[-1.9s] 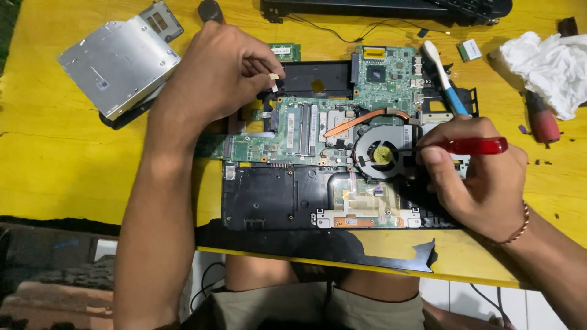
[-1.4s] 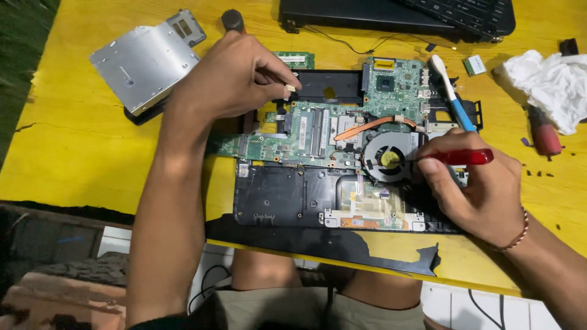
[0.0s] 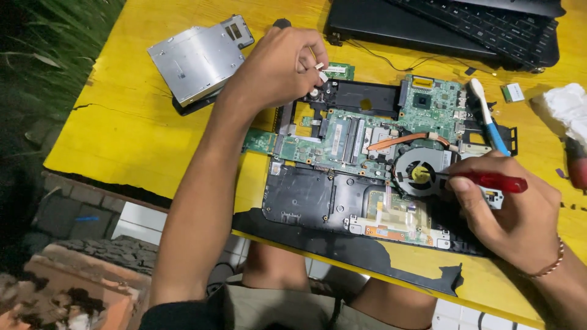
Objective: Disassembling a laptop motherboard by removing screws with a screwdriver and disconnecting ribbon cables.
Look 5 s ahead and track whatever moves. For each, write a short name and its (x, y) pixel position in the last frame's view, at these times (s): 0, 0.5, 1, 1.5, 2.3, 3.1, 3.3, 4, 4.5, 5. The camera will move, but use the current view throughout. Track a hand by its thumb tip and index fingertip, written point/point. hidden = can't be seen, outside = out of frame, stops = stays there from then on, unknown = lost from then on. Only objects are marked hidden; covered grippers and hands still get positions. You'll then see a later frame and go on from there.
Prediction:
red-handled screwdriver: (479, 179) (473, 180) (471, 180) (472, 181) (472, 183) (477, 193) (475, 193) (474, 196) (471, 203) (468, 203)
cable with small white connector: (321, 71) (319, 72) (324, 75) (324, 78) (322, 77) (327, 83) stops
left hand: (320, 79)/(324, 70) (310, 77)/(320, 71) (315, 79)/(319, 75) (307, 72)/(318, 82) (311, 73)/(317, 78) (317, 82)/(319, 83) stops
right hand: (458, 178)/(457, 172) (456, 178)/(454, 173) (453, 181)/(451, 173) (452, 182)/(448, 174) (451, 183)/(451, 174) (449, 191)/(445, 197) (449, 195)/(442, 199) (448, 195)/(444, 201) (446, 197)/(441, 202) (443, 198)/(441, 201)

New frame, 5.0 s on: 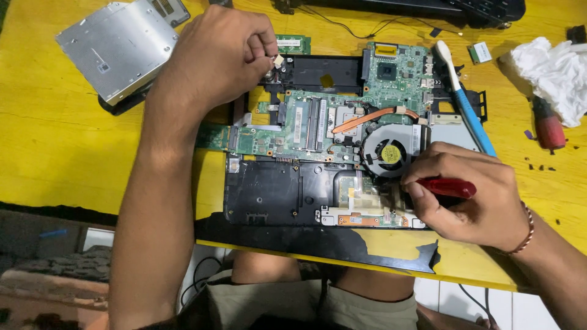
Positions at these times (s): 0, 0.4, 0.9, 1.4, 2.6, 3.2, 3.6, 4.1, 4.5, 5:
red-handled screwdriver: (438, 185) (428, 186) (435, 203) (449, 203) (451, 189) (446, 186) (449, 184) (444, 191) (436, 200) (434, 192)
right hand: (412, 183)/(411, 185) (406, 187)/(411, 190) (400, 194)/(410, 200) (416, 187)/(425, 199) (416, 181)/(420, 190) (407, 183)/(417, 193) (412, 178)/(418, 189) (406, 187)/(416, 195) (400, 197)/(395, 195) (397, 201)/(395, 195)

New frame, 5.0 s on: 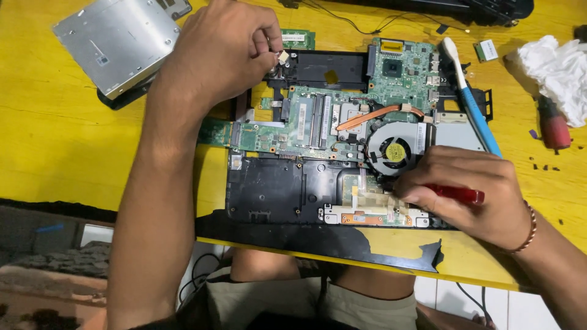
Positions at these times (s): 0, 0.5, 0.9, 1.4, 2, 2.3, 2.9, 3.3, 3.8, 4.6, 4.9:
red-handled screwdriver: (440, 192) (458, 179) (463, 160) (461, 164) (450, 157) (453, 155) (454, 150) (449, 162) (440, 170) (425, 182) (425, 197)
cable with small white connector: (283, 57) (283, 57) (279, 50) (274, 42) (277, 58) (283, 56) hidden hidden hidden hidden hidden
left hand: (267, 56)/(271, 57) (268, 57)/(271, 58) (268, 54)/(275, 48) (264, 36)/(269, 39) (274, 68)/(282, 67) (289, 60)/(293, 61) (314, 85)/(311, 83) (305, 78)/(296, 80) (315, 83)/(290, 84) (316, 89)/(291, 84) (317, 90)/(290, 85)
right hand: (403, 200)/(400, 194) (421, 182)/(417, 182) (430, 156)/(438, 153) (426, 152)/(435, 151) (421, 147)/(430, 143) (422, 142)/(433, 136) (425, 157)/(429, 142) (420, 169)/(419, 161) (411, 177)/(413, 173) (404, 188)/(406, 182) (395, 202)/(396, 191)

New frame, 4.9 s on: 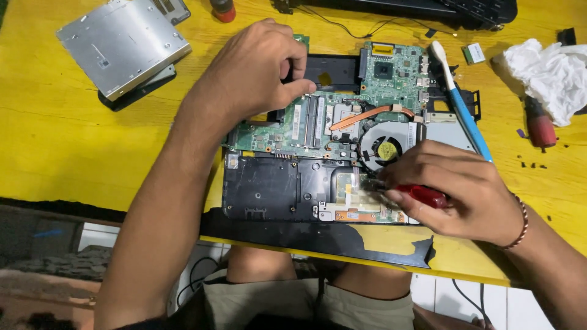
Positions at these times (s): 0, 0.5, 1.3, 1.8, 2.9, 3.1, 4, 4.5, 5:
red-handled screwdriver: (415, 192) (423, 171) (413, 180) (425, 166) (418, 178) (432, 165) (413, 184) (411, 188) (433, 162)
right hand: (387, 197)/(388, 187) (402, 179)/(402, 173) (394, 184)/(391, 181) (403, 176)/(406, 170) (397, 184)/(394, 180) (405, 173)/(408, 168) (389, 194)/(390, 180) (388, 195)/(386, 183) (406, 171)/(410, 167)

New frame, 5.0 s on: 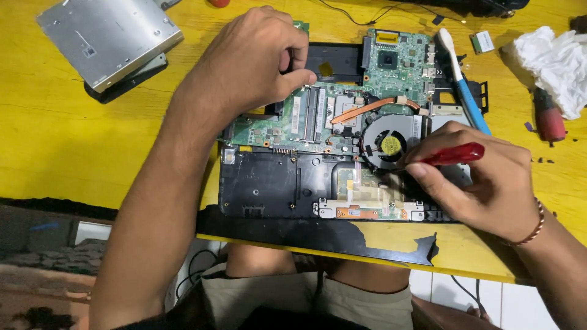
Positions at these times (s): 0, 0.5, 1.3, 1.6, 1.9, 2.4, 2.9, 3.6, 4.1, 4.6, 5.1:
red-handled screwdriver: (440, 159) (429, 165) (506, 118) (519, 110) (482, 134) (460, 142) (461, 141) (482, 132) (506, 129) (481, 142) (465, 144)
left hand: (313, 81)/(287, 78) (312, 81)/(287, 77) (312, 77)/(288, 72) (315, 70)/(292, 69) (318, 65)/(296, 59) (293, 60)/(303, 45) (291, 55)/(301, 46) (349, 149)/(368, 67) (349, 165)/(383, 63) (347, 169)/(376, 82) (348, 168)/(372, 87)
right hand: (411, 168)/(415, 163) (400, 176)/(407, 171) (479, 120)/(465, 129) (496, 109)/(498, 101) (458, 133)/(466, 128) (433, 151)/(434, 145) (437, 147)/(434, 141) (457, 132)/(455, 132) (481, 131)/(485, 128) (454, 148)/(462, 141) (438, 155)/(453, 146)

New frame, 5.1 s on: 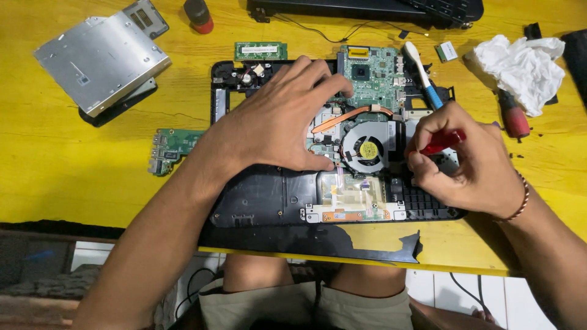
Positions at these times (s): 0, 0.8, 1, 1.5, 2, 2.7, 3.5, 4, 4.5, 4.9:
red-handled screwdriver: (436, 145) (411, 151) (408, 151) (418, 160) (416, 149) (414, 156) (424, 149) (431, 159) stops
right hand: (413, 156)/(425, 147) (390, 169)/(403, 151) (392, 173)/(394, 152) (406, 180)/(384, 128) (407, 155)/(395, 130) (398, 164)/(412, 147) (434, 149)/(417, 140) (398, 170)/(421, 144) (402, 166)/(408, 137) (401, 166)/(403, 135)

